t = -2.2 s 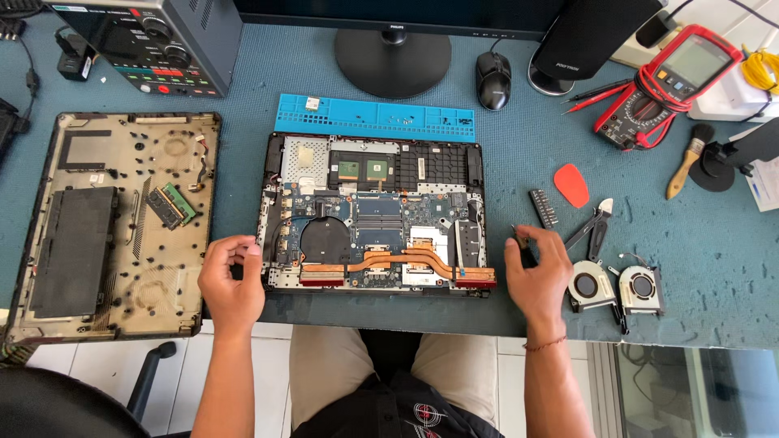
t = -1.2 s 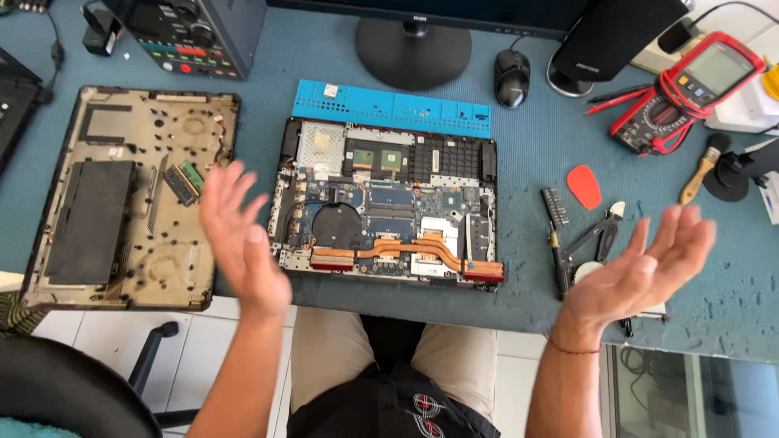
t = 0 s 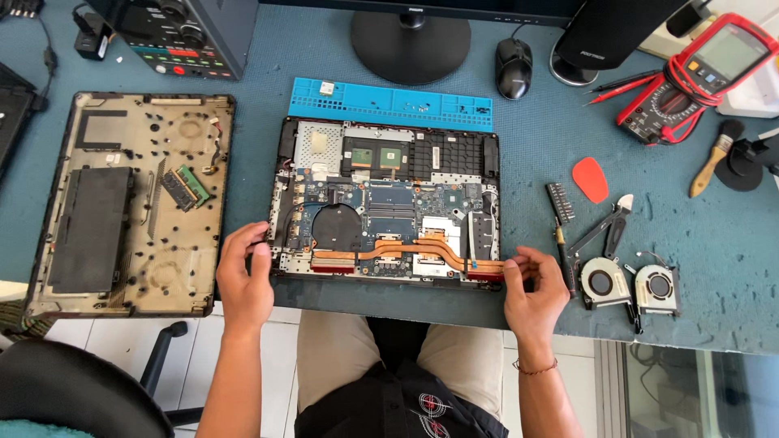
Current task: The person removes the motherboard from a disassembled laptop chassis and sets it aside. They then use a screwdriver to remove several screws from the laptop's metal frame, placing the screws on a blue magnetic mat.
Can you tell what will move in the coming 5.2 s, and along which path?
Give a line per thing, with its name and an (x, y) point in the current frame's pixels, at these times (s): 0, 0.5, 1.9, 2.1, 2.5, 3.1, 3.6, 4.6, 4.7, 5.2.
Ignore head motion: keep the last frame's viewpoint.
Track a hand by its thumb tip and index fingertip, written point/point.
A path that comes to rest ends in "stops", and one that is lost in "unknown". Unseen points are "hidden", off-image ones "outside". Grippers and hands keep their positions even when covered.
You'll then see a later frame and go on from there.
blue laptop motherboard with copper heat pipes: (391, 227) (391, 227) (391, 227) (391, 227) (391, 227) (392, 223) (392, 223) (394, 219) (395, 220) (405, 219)
left hand: (262, 245)/(265, 228) (308, 226)/(300, 226) (316, 216)/(294, 209) (315, 212)/(294, 207) (315, 207)/(295, 207) (312, 200)/(288, 210) (320, 202)/(292, 215) (301, 213)/(297, 198) stops
right hand: (510, 260)/(518, 250) (513, 259)/(519, 249) (476, 229)/(480, 221) (485, 223)/(491, 213) (477, 213)/(488, 197) (439, 271)/(461, 233) (442, 267)/(464, 234) (451, 248)/(467, 227) (452, 248)/(466, 229) (467, 244)/(482, 227)

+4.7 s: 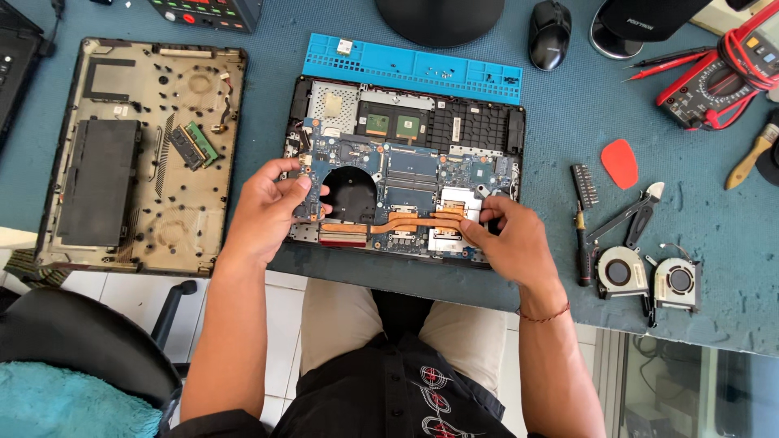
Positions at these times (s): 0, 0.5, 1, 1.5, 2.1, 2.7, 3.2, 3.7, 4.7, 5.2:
blue laptop motherboard with copper heat pipes: (407, 195) (417, 195) (431, 198) (446, 198) (417, 193) (509, 201) (496, 190) (441, 140) (420, 177) (411, 193)
left hand: (309, 181)/(305, 165) (315, 182)/(311, 168) (327, 188)/(330, 175) (341, 180)/(336, 160) (308, 185)/(306, 165) (410, 179)/(408, 161) (404, 163)/(397, 163) (322, 102)/(313, 148) (325, 160)/(327, 161) (320, 174)/(313, 179)
right hand: (464, 228)/(481, 209) (481, 225)/(498, 208) (495, 230)/(512, 212) (515, 230)/(536, 202) (490, 222)/(510, 191) (577, 245)/(605, 210) (565, 231)/(584, 205) (518, 164)/(526, 154) (486, 207)/(504, 177) (474, 222)/(495, 191)

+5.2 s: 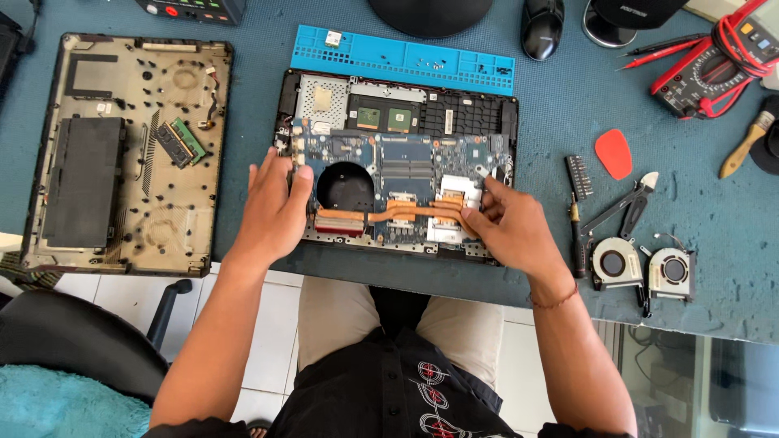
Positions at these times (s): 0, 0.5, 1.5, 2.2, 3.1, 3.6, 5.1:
blue laptop motherboard with copper heat pipes: (403, 187) (402, 198) (411, 183) (420, 196) (419, 225) (447, 222) (526, 147)
left hand: (309, 170)/(302, 175) (305, 188)/(305, 188) (285, 181)/(299, 159) (321, 210)/(305, 164) (332, 237)/(319, 170) (326, 208)/(335, 173) (312, 210)/(312, 204)
right hand: (468, 216)/(489, 184) (464, 226)/(484, 197) (482, 216)/(495, 190) (491, 230)/(501, 219) (481, 261)/(498, 255) (504, 263)/(493, 238) (563, 215)/(564, 200)

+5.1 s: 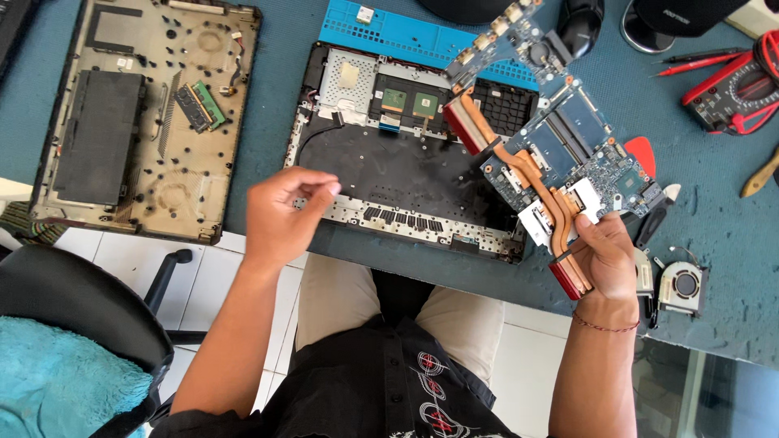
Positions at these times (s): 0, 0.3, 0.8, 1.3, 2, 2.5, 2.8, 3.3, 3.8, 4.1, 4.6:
blue laptop motherboard with copper heat pipes: (554, 146) (546, 130) (570, 135) (473, 164) (432, 182) (435, 183) (447, 160) (467, 154) (479, 168) (480, 170) (541, 196)
black display cable: (309, 136) (309, 136) (306, 135) (314, 130) (288, 128) (291, 123) (309, 139) stops
left hand: (336, 186)/(336, 180) (265, 147)/(274, 137) (312, 141)/(307, 129) (314, 137)/(317, 116) (288, 144)/(284, 139) (284, 131)/(282, 133) (288, 132)/(277, 115) (393, 166)/(372, 130) (409, 184)/(386, 142) (410, 194)/(387, 150) (441, 186)/(446, 176)
right hand: (584, 218)/(586, 204) (579, 205)/(566, 195) (593, 204)/(592, 176) (548, 211)/(545, 189) (504, 203)/(517, 210) (511, 207)/(507, 198) (521, 203)/(518, 196) (544, 198)/(547, 195) (545, 209)/(561, 211) (549, 205)/(555, 203) (602, 234)/(612, 220)

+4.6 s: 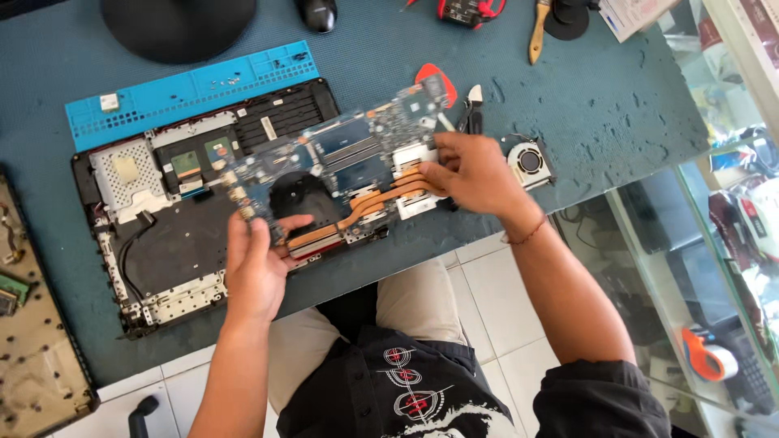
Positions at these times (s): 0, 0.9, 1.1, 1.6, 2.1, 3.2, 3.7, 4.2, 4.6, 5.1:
blue laptop motherboard with copper heat pipes: (353, 173) (490, 143) (513, 130) (561, 109) (548, 111) (558, 115) (548, 99) (550, 118) stops
left hand: (256, 222)/(259, 208) (445, 178)/(402, 150) (470, 153)/(430, 127) (522, 95)/(499, 92) (537, 100)/(507, 94) (530, 104)/(508, 106) (262, 188)/(270, 179) (154, 323)/(178, 330) (306, 277)/(304, 276) (337, 269)/(336, 266)
right hand: (425, 170)/(427, 153) (555, 135)/(563, 139) (581, 121)/(585, 113) (623, 127)/(633, 118) (618, 136)/(623, 128) (629, 134)/(628, 128) (591, 103)/(610, 84) (378, 176)/(377, 174) (384, 195)/(380, 190) (374, 201)/(374, 194)

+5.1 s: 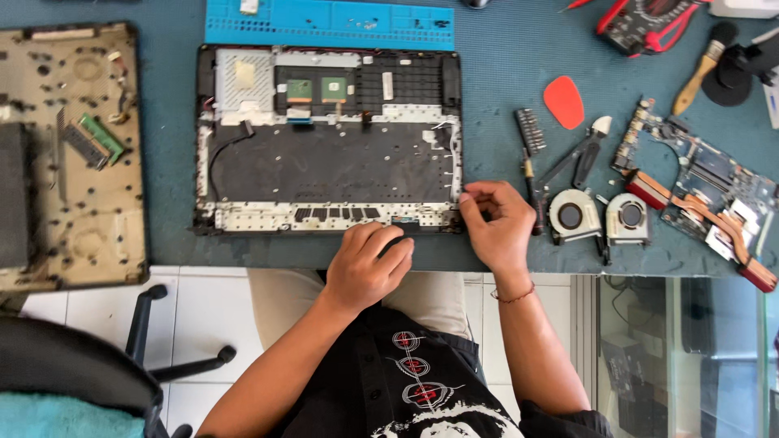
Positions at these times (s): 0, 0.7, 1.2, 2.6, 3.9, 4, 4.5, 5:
left hand: (411, 246)/(411, 243) (193, 240)/(173, 231) (187, 233)/(193, 223) (192, 229)/(191, 221) (186, 224)/(201, 228) (185, 225)/(197, 231) (189, 220)/(199, 235) (197, 218)/(205, 224)
right hand: (466, 194)/(470, 187) (440, 194)/(447, 182) (448, 191)/(450, 183) (445, 188)/(451, 179) (447, 193)/(449, 184) stops

